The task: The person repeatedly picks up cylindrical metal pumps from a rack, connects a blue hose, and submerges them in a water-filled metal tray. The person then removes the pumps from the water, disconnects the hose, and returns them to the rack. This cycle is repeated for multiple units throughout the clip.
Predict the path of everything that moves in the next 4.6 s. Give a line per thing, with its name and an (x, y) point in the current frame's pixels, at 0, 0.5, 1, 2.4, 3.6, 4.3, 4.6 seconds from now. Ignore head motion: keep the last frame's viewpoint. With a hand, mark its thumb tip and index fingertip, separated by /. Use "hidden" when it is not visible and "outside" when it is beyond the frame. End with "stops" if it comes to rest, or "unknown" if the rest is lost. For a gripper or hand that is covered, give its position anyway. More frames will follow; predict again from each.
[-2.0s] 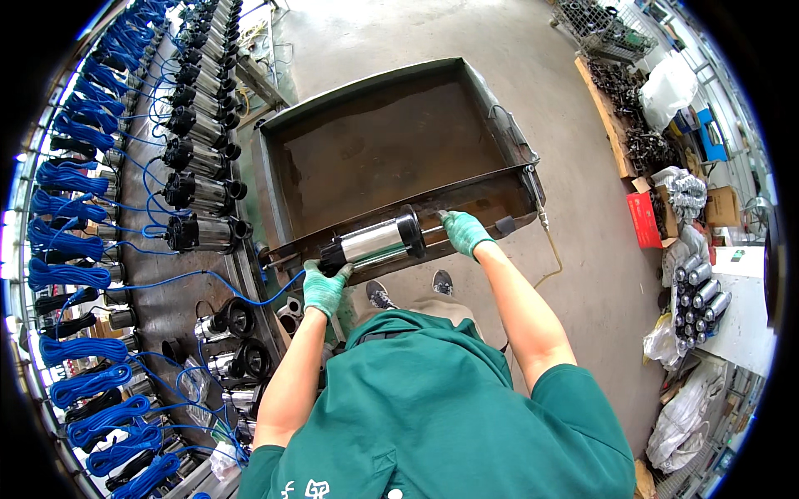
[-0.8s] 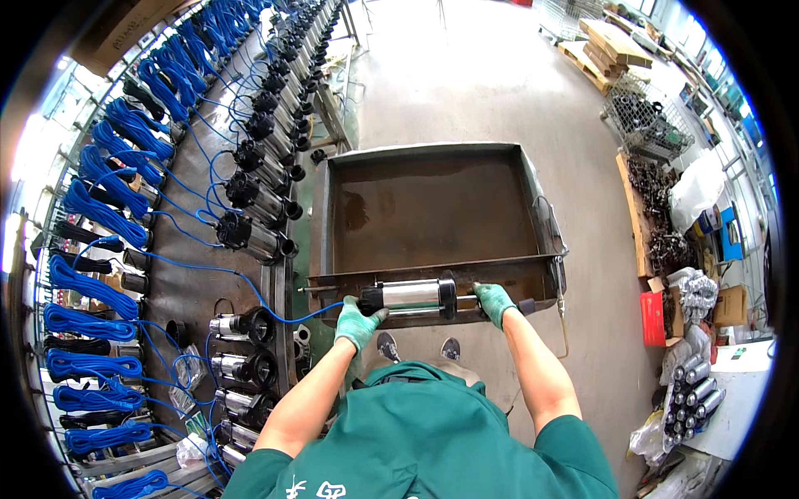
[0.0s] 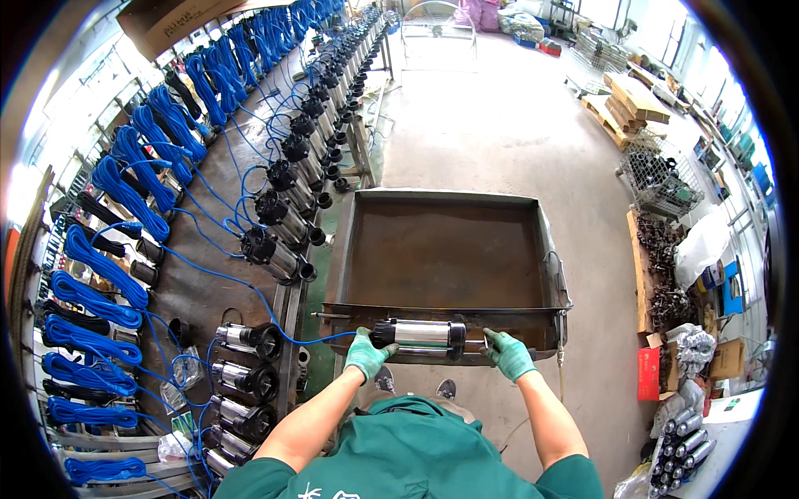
metal air chuck on yellowish hose: (561, 341) (561, 341) (561, 341) (501, 369) (546, 370) (557, 352) (546, 339)
left hand: (395, 348)/(372, 335) (393, 348)/(373, 336) (386, 347)/(366, 333) (387, 347)/(365, 332) (388, 349)/(365, 333) (389, 348)/(370, 333) (313, 315)/(313, 313)
right hand: (483, 348)/(485, 332) (483, 334)/(480, 341) (508, 329)/(515, 331) (497, 335)/(493, 337) (541, 335)/(543, 330) (548, 309)/(560, 302) (452, 313)/(458, 307)

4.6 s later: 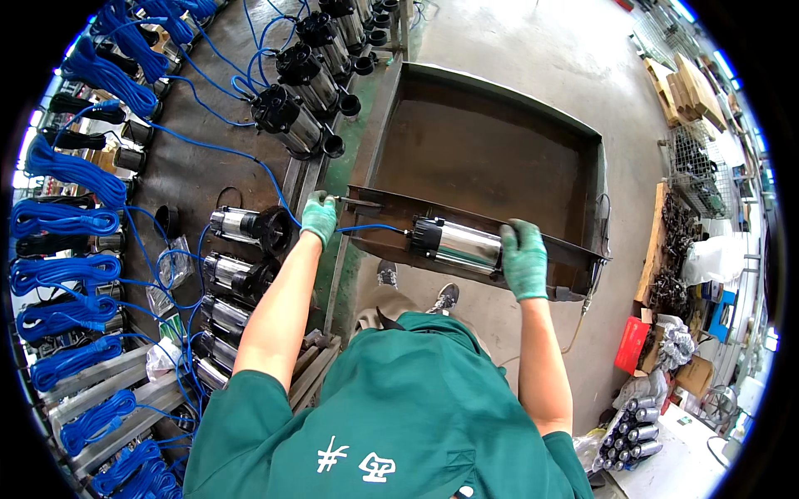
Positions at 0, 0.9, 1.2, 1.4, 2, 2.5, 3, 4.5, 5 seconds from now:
T-handle metal rod fitting: (356, 201) (376, 227) (383, 227) (384, 225) (388, 227) (390, 228) (387, 227) stops
left hand: (332, 197)/(330, 195) (357, 221)/(354, 224) (369, 220)/(366, 223) (369, 217)/(367, 220) (374, 211)/(385, 219) (376, 238)/(380, 229) (375, 235)/(384, 216) (370, 230)/(362, 225) (373, 225)/(367, 216)

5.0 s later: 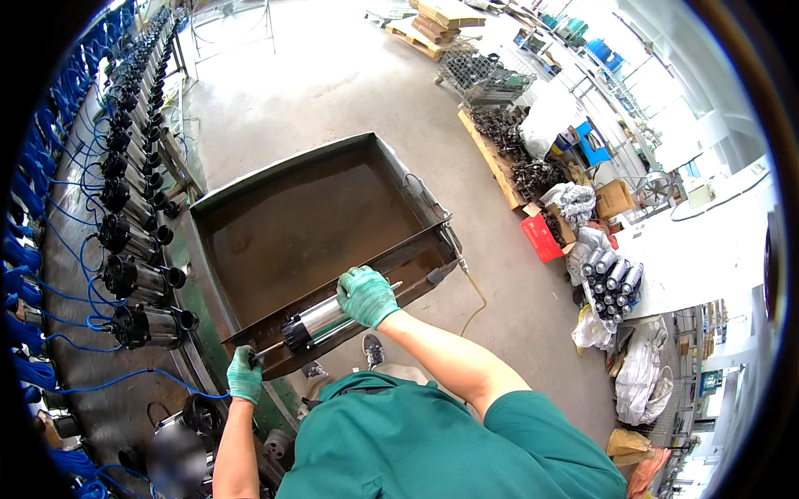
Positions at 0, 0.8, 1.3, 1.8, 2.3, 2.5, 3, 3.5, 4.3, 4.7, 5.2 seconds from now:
metal air chuck on yellowish hose: (457, 249) (457, 249) (457, 249) (457, 249) (457, 249) (457, 249) (457, 249) (457, 249) (441, 253) (324, 341) (264, 396)
left hand: (261, 356)/(252, 353) (257, 351)/(259, 353) (266, 362)/(264, 352) (270, 365)/(267, 353) (265, 358)/(259, 349) (266, 358)/(259, 356) (265, 359)/(264, 356) (265, 363)/(260, 352) (277, 369)/(260, 352) (300, 317)/(297, 304) (229, 359)/(237, 361)
right hand: (341, 288)/(346, 287) (344, 288)/(347, 288) (344, 284)/(348, 282) (345, 286)/(349, 283) (344, 284)/(348, 282) (344, 283)/(348, 282) (344, 284)/(348, 282) (342, 285)/(349, 285) (434, 257)/(430, 257) (334, 358)/(324, 346) (345, 297)/(343, 287)

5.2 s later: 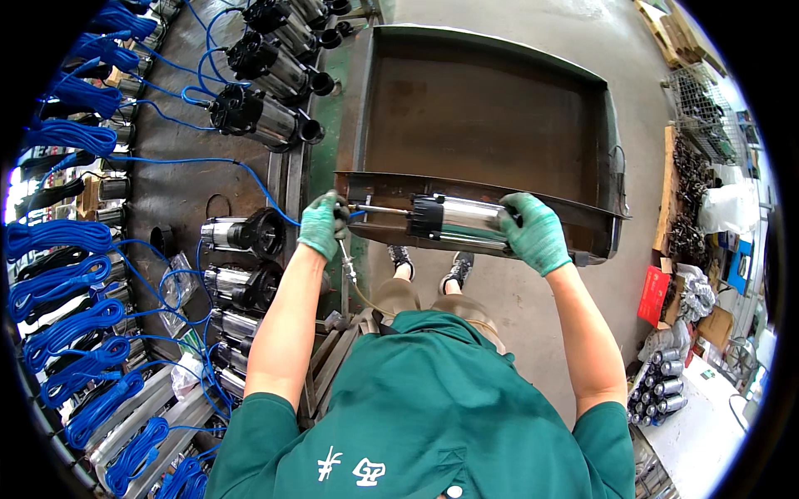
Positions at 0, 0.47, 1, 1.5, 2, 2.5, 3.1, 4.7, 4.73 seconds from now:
steel and black cylindrical pump with blue cable: (467, 222) (467, 220) (468, 220) (468, 218) (468, 220) (468, 221) (499, 219) (520, 202) (529, 198)
T-handle metal rod fitting: (378, 210) (384, 212) (384, 213) (384, 213) (383, 214) (382, 212) (393, 206) (415, 169) (424, 157)
metal air chuck on yellowish hose: (345, 249) (340, 244) (338, 244) (338, 242) (336, 248) (335, 248) (477, 220) (619, 228) (619, 228)
left hand: (333, 191)/(340, 199) (350, 191)/(354, 203) (350, 191)/(354, 205) (351, 190)/(355, 205) (354, 193)/(357, 206) (353, 193)/(356, 206) (478, 147)/(487, 146) (324, 231)/(319, 214) (324, 227)/(320, 212)
right hand: (504, 214)/(507, 202) (514, 206)/(511, 201) (515, 206)/(512, 202) (516, 206)/(512, 202) (518, 209)/(512, 201) (515, 209)/(511, 201) (481, 266)/(495, 238) (580, 205)/(574, 199) (591, 199)/(585, 193)

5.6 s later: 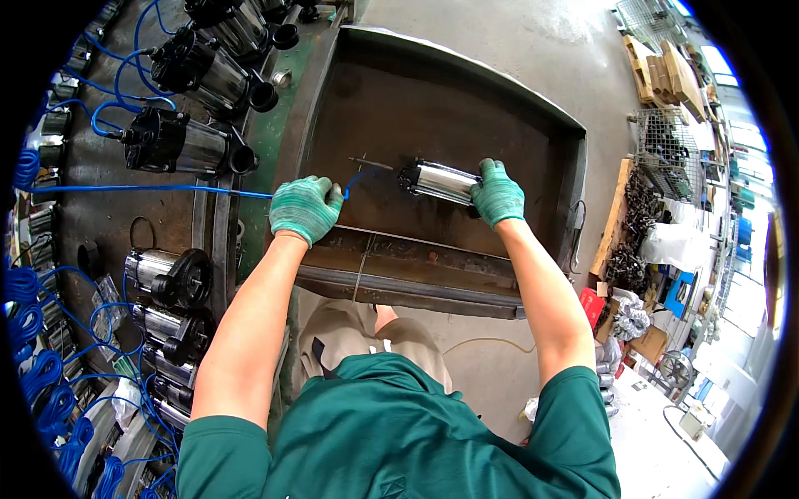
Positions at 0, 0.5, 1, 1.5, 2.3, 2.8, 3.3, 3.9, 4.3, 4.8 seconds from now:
steel and black cylindrical pump with blue cable: (442, 183) (422, 176) stops
T-handle metal rod fitting: (372, 163) (356, 160) stops
left hand: (335, 187)/(324, 194) (332, 187)/(319, 197) (328, 184)/(313, 195) (324, 182)/(309, 192) (318, 181)/(304, 189) (317, 181)/(304, 188) (317, 181)/(304, 188) (317, 181)/(304, 188) (318, 181)/(304, 189) (325, 182)/(311, 191)
right hand: (477, 185)/(484, 167) (462, 179)/(471, 164) (540, 232)/(542, 233) (538, 224)/(538, 235) stops

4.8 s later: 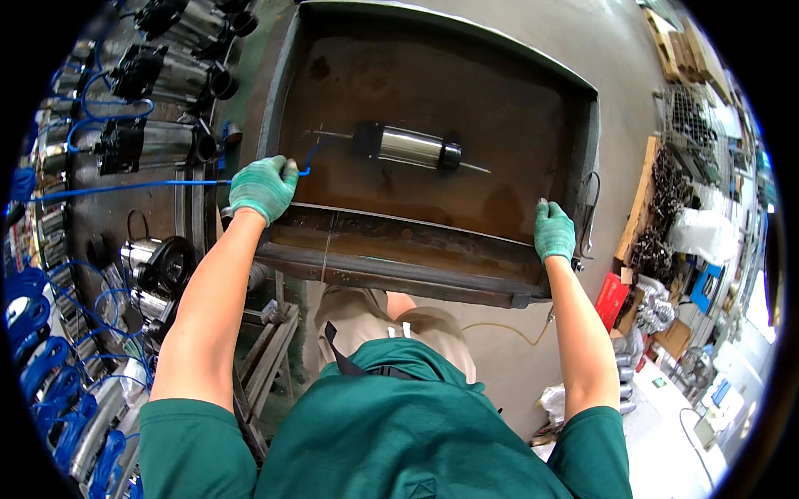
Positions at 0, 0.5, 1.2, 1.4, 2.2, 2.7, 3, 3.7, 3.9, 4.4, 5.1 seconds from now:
steel and black cylindrical pump with blue cable: (408, 147) (408, 147) (408, 147) (408, 147) (408, 147) (433, 156) (429, 154) (415, 157) (416, 159) (421, 163) (431, 169)
T-handle metal rod fitting: (331, 133) (331, 133) (331, 133) (331, 133) (331, 133) (366, 145) (385, 152) (426, 169) (426, 172) (432, 172) (439, 183)
left hand: (292, 161)/(282, 172) (294, 162)/(283, 173) (293, 162)/(282, 173) (292, 163)/(281, 174) (304, 160)/(300, 148) (439, 148)/(436, 149) (439, 147)/(431, 144) (404, 157)/(396, 155) (403, 158)/(396, 157) (411, 159)/(399, 159) (402, 172)/(379, 177)

